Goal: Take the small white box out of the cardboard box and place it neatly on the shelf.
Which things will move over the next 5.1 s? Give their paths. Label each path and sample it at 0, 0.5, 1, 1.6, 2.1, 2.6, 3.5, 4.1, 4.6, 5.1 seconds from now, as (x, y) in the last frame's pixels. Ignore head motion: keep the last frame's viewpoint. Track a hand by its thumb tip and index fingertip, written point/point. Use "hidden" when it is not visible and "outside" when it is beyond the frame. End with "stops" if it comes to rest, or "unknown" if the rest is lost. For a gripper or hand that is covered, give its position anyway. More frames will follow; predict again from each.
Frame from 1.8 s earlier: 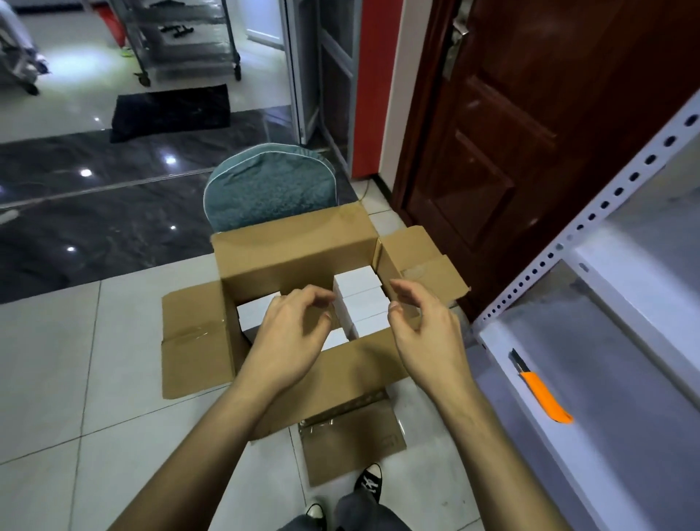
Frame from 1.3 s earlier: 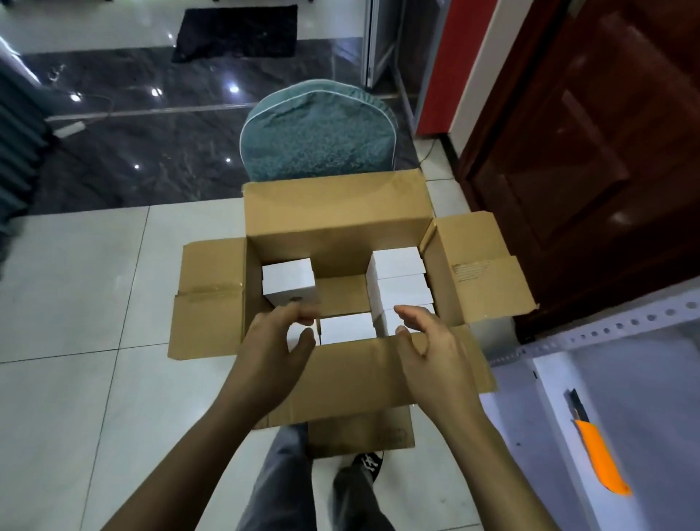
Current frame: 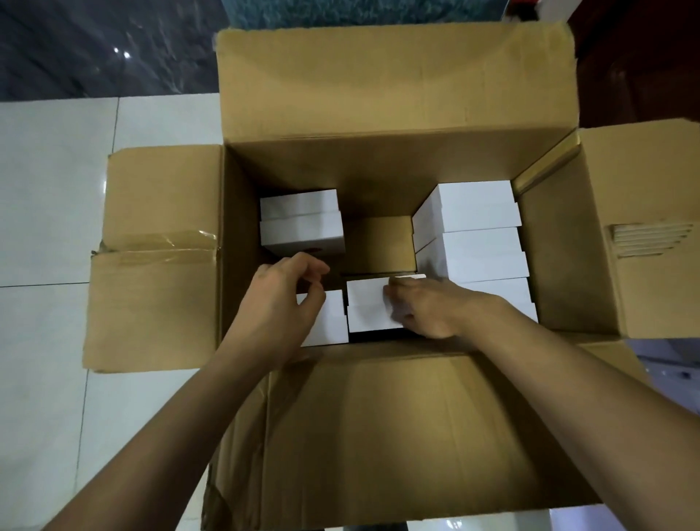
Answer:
small white box: (302, 223) (302, 223) (303, 224) (306, 223) (307, 210) (331, 223) (532, 288) hidden hidden hidden
small white box: (383, 303) (378, 286) (378, 286) (390, 281) (422, 261) (550, 292) hidden hidden hidden hidden
left hand: (320, 281)/(327, 262) (326, 244)/(321, 205) (315, 250)/(312, 191) (314, 248)/(316, 185) (323, 247)/(306, 162) (349, 288)/(297, 155) unknown
right hand: (397, 318)/(386, 294) (399, 306)/(379, 253) (402, 303)/(379, 253) (395, 314)/(389, 245) (435, 313)/(450, 221) (530, 355)/(628, 226) unknown

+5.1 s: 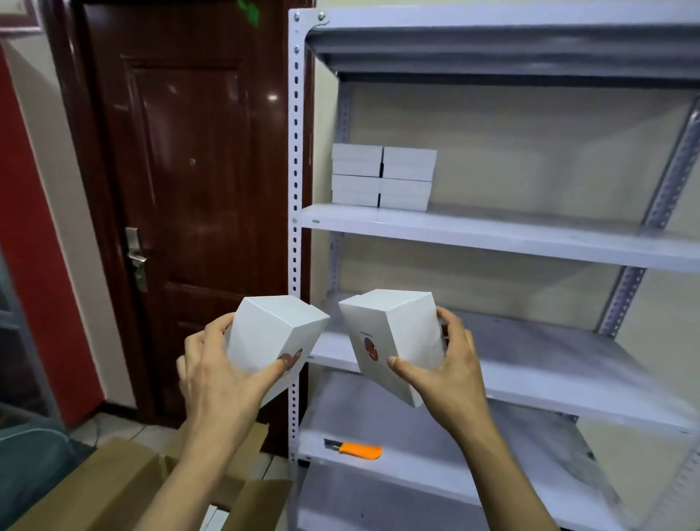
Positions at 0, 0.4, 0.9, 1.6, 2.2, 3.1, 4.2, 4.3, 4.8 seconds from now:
small white box: (276, 340) (345, 276) (445, 204) (534, 185) (522, 190) (516, 196) (504, 193) (501, 196) (504, 214)
small white box: (394, 339) (470, 271) (565, 205) (632, 197) (608, 199) (589, 201) (547, 136) (542, 138) (527, 160)
left hand: (284, 359)/(236, 315) (355, 294)/(304, 248) (462, 217)/(408, 168) (549, 195)/(497, 158) (541, 194)/(489, 175) (524, 174)/(516, 154) (492, 156)/(477, 162) (477, 163)/(474, 169) (479, 192)/(473, 177)
right hand: (391, 362)/(430, 309) (465, 296)/(515, 238) (567, 225)/(632, 170) (624, 212)/(692, 170) (600, 208)/(660, 175) (589, 193)/(640, 154) (582, 101)/(609, 99) (574, 101)/(601, 103) (563, 135)/(573, 140)

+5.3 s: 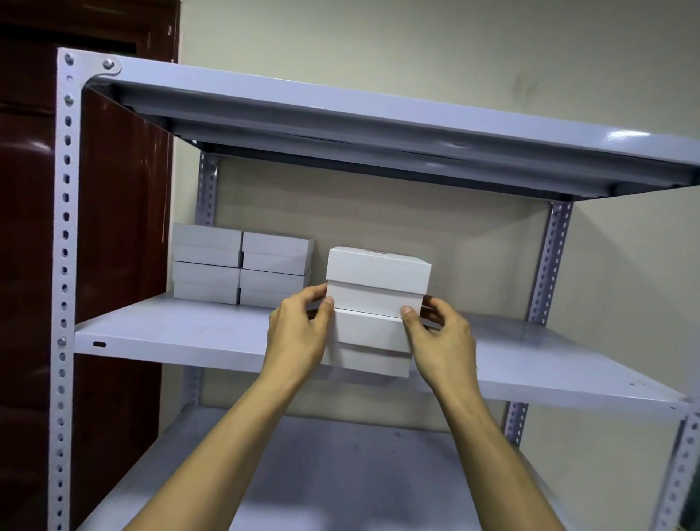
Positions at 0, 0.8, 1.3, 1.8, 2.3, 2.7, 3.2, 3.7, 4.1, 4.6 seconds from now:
small white box: (370, 343) (357, 335) (340, 316) (335, 306) (337, 299) (336, 298) (330, 300) stops
small white box: (377, 282) (364, 279) (347, 271) (340, 265) stops
left hand: (326, 295)/(328, 283) (316, 301)/(316, 284) (306, 289)/(304, 276) (300, 285)/(299, 286) (301, 296)/(302, 283) (307, 300)/(312, 289) (312, 309)/(319, 286) (302, 323)/(309, 300) (300, 358)/(308, 333) (310, 432)/(316, 394)
right hand: (408, 305)/(414, 298) (388, 314)/(397, 302) (376, 302)/(373, 291) (371, 294)/(368, 288) (360, 292)/(368, 281) (355, 294)/(368, 279) (354, 298)/(358, 273) (352, 314)/(352, 285) (354, 355)/(354, 322) (353, 437)/(348, 396)

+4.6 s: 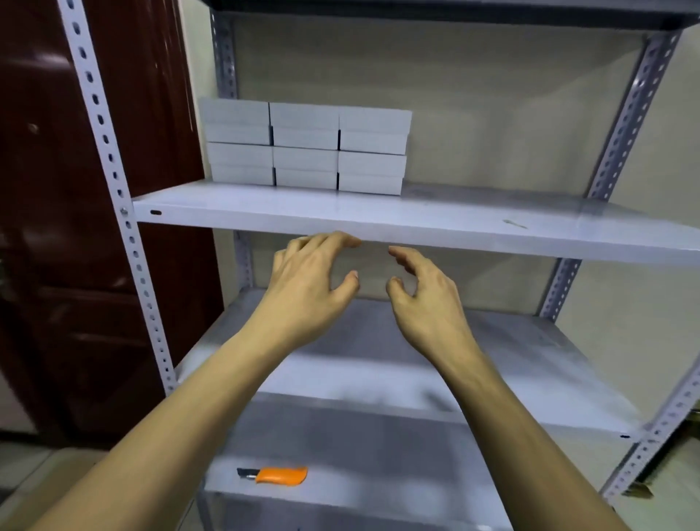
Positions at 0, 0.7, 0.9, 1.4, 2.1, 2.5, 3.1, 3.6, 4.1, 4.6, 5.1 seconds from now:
left hand: (355, 271)/(359, 240) (332, 433)/(331, 396) (295, 487)/(293, 446) outside outside outside outside outside outside outside outside
right hand: (396, 279)/(390, 246) (383, 411)/(368, 384) (350, 449)/(330, 429) outside outside outside outside outside outside outside outside

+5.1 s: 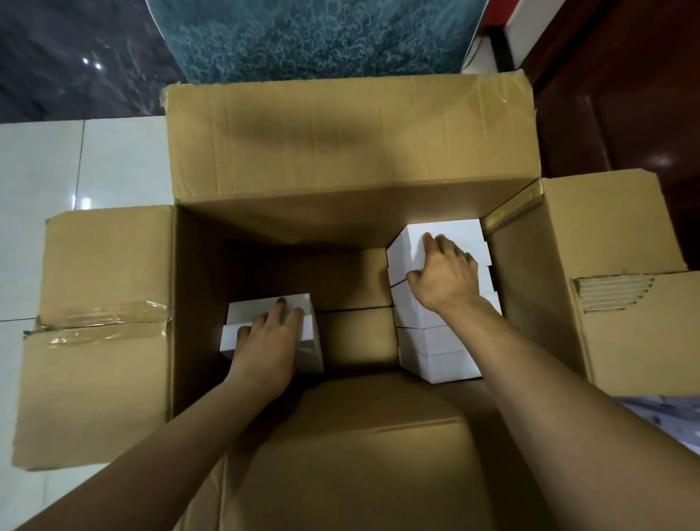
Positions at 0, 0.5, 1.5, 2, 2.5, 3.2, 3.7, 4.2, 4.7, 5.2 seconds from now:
small white box: (271, 332) (271, 327) (270, 315) (285, 339) (299, 410) hidden hidden hidden hidden hidden
small white box: (440, 247) (411, 252) (413, 259) (485, 294) outside hidden hidden hidden hidden hidden
left hand: (297, 358)/(298, 304) (294, 345)/(298, 288) (309, 341)/(293, 275) (326, 383)/(288, 291) (370, 475)/(269, 291) unknown
right hand: (412, 272)/(430, 236) (403, 277)/(390, 226) (410, 294)/(401, 227) (480, 354)/(523, 247) outside unknown

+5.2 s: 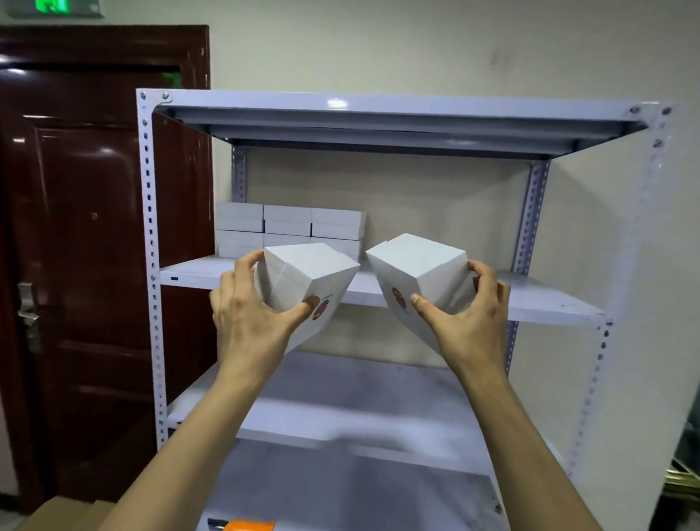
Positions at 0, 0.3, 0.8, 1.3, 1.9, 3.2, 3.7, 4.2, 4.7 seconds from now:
small white box: (306, 289) (344, 262) (380, 250) (385, 257) (389, 257) (399, 276) (398, 277) (388, 273) (385, 266)
small white box: (419, 282) (450, 267) (465, 259) (456, 261) (453, 250) (411, 236) (405, 235) (393, 235) (388, 232)
left hand: (316, 300)/(264, 253) (357, 274)/(309, 229) (391, 257)/(348, 224) (404, 250)/(360, 220) (404, 242)/(391, 222) (376, 246)/(373, 246) (370, 248)/(367, 249) (362, 252)/(360, 249) (359, 247)/(361, 246)
right hand: (414, 297)/(466, 262) (444, 279)/(499, 251) (456, 262)/(509, 243) (448, 251)/(496, 231) (454, 238)/(486, 221) (431, 232)/(444, 226) (429, 253)/(430, 252) (414, 258)/(413, 253) (410, 253)/(407, 253)

